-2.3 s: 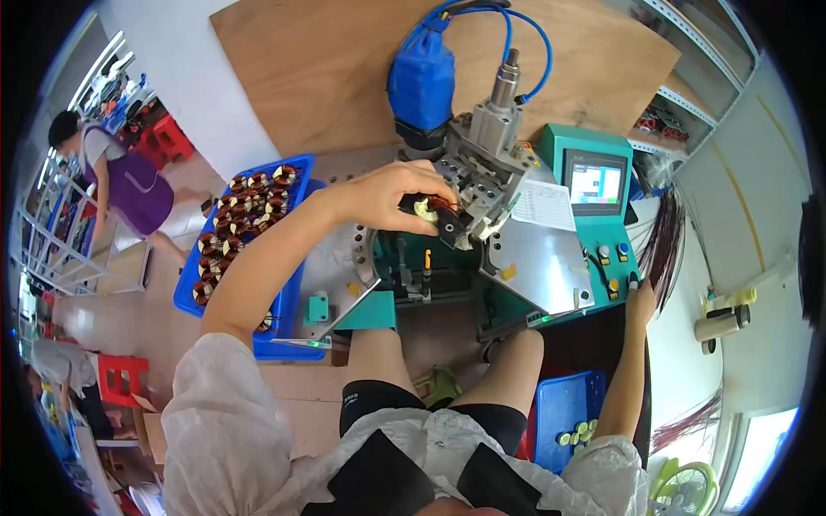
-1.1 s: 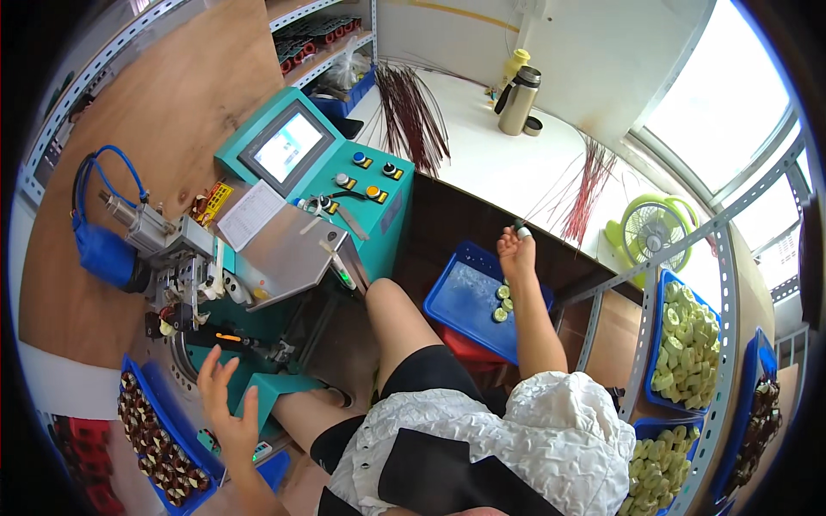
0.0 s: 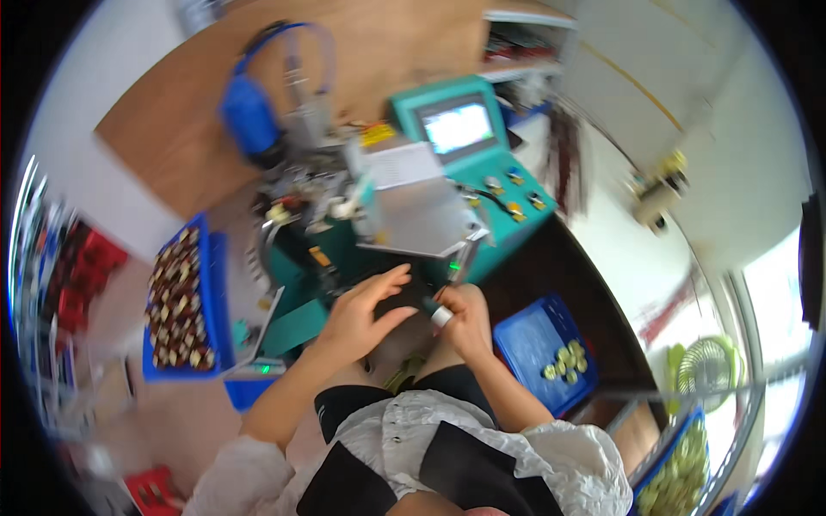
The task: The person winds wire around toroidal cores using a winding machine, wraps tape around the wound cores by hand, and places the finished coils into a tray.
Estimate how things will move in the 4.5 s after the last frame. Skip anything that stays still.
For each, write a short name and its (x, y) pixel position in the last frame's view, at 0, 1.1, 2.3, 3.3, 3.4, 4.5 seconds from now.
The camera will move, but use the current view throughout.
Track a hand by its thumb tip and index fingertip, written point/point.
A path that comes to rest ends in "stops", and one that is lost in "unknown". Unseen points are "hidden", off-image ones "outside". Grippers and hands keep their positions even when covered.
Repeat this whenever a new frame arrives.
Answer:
thin copper wire strand: hidden (264, 80) (288, 233) (281, 208) (286, 203) (289, 211)
left hand: (407, 307)/(407, 274) (287, 170)/(286, 172) (282, 255)/(284, 268) (254, 287)/(254, 287) (258, 281)/(258, 282) (297, 252)/(295, 235)
right hand: (433, 308)/(433, 312) (309, 213)/(299, 200) (337, 232)/(305, 206) (299, 219)/(290, 206) (295, 183)/(291, 175) (296, 170)/(292, 160)

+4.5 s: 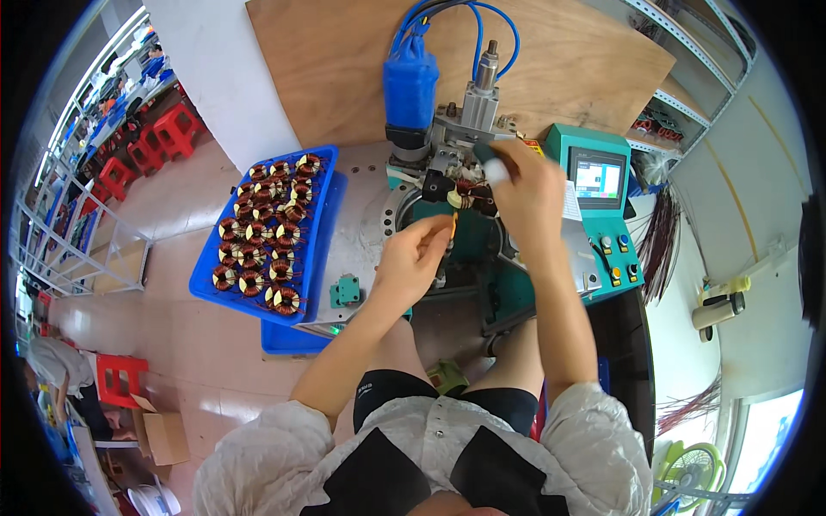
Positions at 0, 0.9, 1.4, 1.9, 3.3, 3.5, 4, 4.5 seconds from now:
thin copper wire strand: (466, 193) (472, 196) (473, 197) (495, 149) (476, 193) (468, 192) (461, 227) (470, 190)
left hand: (450, 234)/(450, 216) (456, 235)/(456, 220) (446, 227)/(461, 227) (465, 236)/(461, 214) (458, 236)/(465, 225) (464, 245)/(460, 223) (454, 249)/(459, 235) (461, 259)/(457, 236)
right hand: (499, 162)/(497, 149) (507, 196)/(501, 182) (501, 175)/(499, 161) (527, 196)/(530, 157) (499, 157)/(494, 149) (494, 161)/(485, 147) (451, 265)/(448, 243) (491, 166)/(484, 159)

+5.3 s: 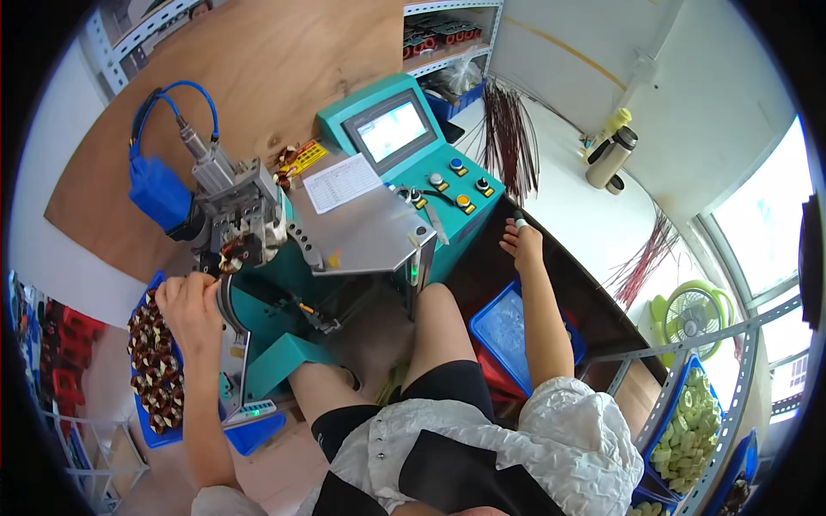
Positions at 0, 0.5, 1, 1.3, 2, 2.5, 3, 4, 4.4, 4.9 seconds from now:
dark red copper wire strand: hidden (531, 161) (424, 246) (294, 126) (184, 136) (170, 169) (240, 276) (220, 235) (212, 270) (232, 246)
left hand: (213, 283)/(208, 286) (224, 334)/(216, 327) (367, 328)/(357, 300) (308, 296)/(304, 291) (218, 218)/(218, 219) (211, 212)/(210, 215) (241, 279)/(238, 272) (203, 211)/(200, 216) (195, 282)/(192, 278) (229, 312)/(230, 308)
right hand: (516, 223)/(506, 221) (535, 199)/(541, 203) (396, 328)/(393, 322) (332, 329)/(312, 312) (261, 245)/(240, 236) (272, 264)/(244, 246) (281, 269)/(247, 252) (280, 268)/(248, 251) (295, 306)/(279, 281) (228, 202)/(226, 198)

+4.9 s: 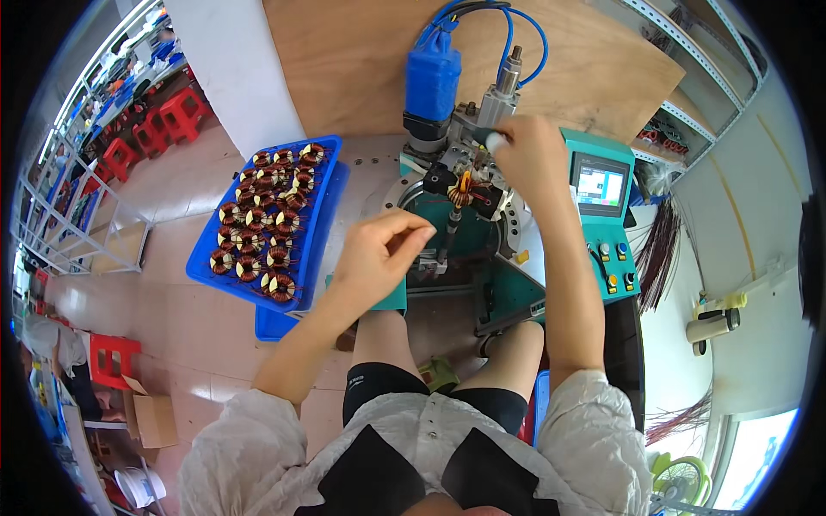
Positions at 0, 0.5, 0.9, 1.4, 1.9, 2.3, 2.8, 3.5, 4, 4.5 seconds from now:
dark red copper wire strand: (466, 181) (457, 215) (460, 199) (459, 231) (468, 181) (457, 217) (467, 185) (464, 202) (465, 191) (468, 195)
left hand: (427, 232)/(426, 228) (454, 230)/(454, 230) (442, 239)/(454, 244) (457, 234)/(455, 222) (460, 242)/(473, 236) (452, 236)/(453, 222) (450, 206)/(445, 173) (463, 208)/(454, 166) (458, 211)/(451, 159) (459, 210)/(448, 162)
right hand: (496, 147)/(490, 141) (473, 259)/(479, 234) (489, 217)/(485, 196) (491, 241)/(493, 218) (505, 155)/(498, 143) (498, 226)/(497, 205) (493, 189)/(489, 177) (447, 258)/(449, 223) (501, 195)/(491, 179) (503, 215)/(492, 200)

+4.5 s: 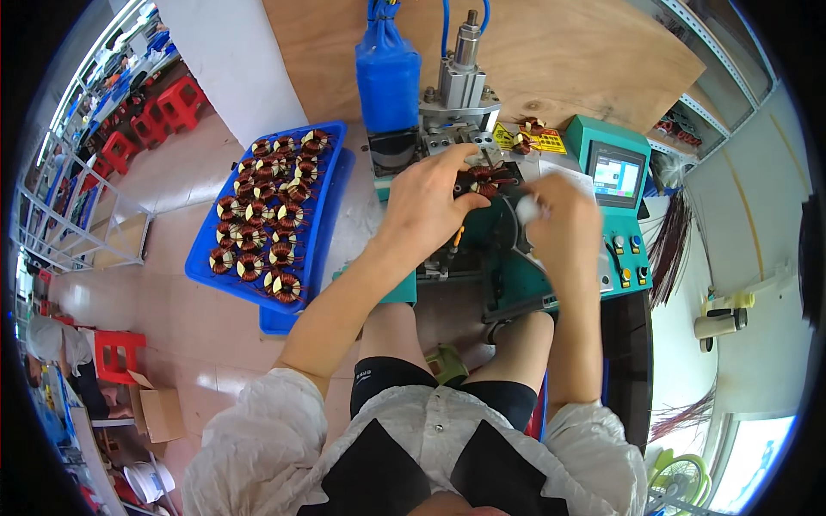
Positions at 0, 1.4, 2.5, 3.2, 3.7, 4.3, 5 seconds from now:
toroidal core with copper winding: (483, 183) (484, 182) (456, 173) (473, 175) (478, 180) (492, 182) (264, 183)
dark red copper wire strand: (494, 186) (486, 169) hidden hidden hidden hidden hidden
left hand: (485, 202)/(474, 149) (488, 198)/(469, 137) (480, 191)/(465, 164) (488, 194)/(473, 159) (477, 207)/(464, 166) (502, 230)/(490, 174) (273, 200)/(269, 162)
right hand: (531, 210)/(520, 192) (494, 151)/(481, 142) (521, 243)/(519, 218) (624, 285)/(630, 271) (542, 251)/(534, 226) (509, 236)/(485, 251) (506, 308)/(494, 304)

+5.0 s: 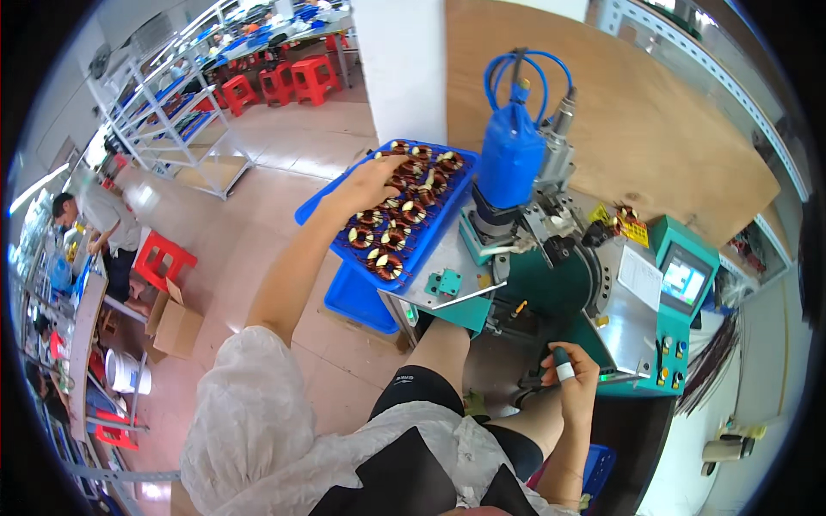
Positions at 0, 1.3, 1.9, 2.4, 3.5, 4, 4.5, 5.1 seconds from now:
bare cream toroidal core: hidden (584, 388) (559, 298) (569, 289) (572, 234) stops
left hand: (396, 192)/(404, 159) (568, 387)/(596, 368) (550, 297)/(568, 289) (557, 302)/(574, 270) (579, 253)/(574, 222) (577, 253)/(579, 219) (581, 256)/(570, 230) (583, 255)/(574, 229)
right hand: (560, 354)/(551, 347) (592, 398)/(599, 386) (594, 335)/(583, 320) (571, 308)/(567, 289) (643, 327)/(633, 317) (661, 376)/(659, 367) (655, 388)/(655, 378) (651, 388)/(651, 379)

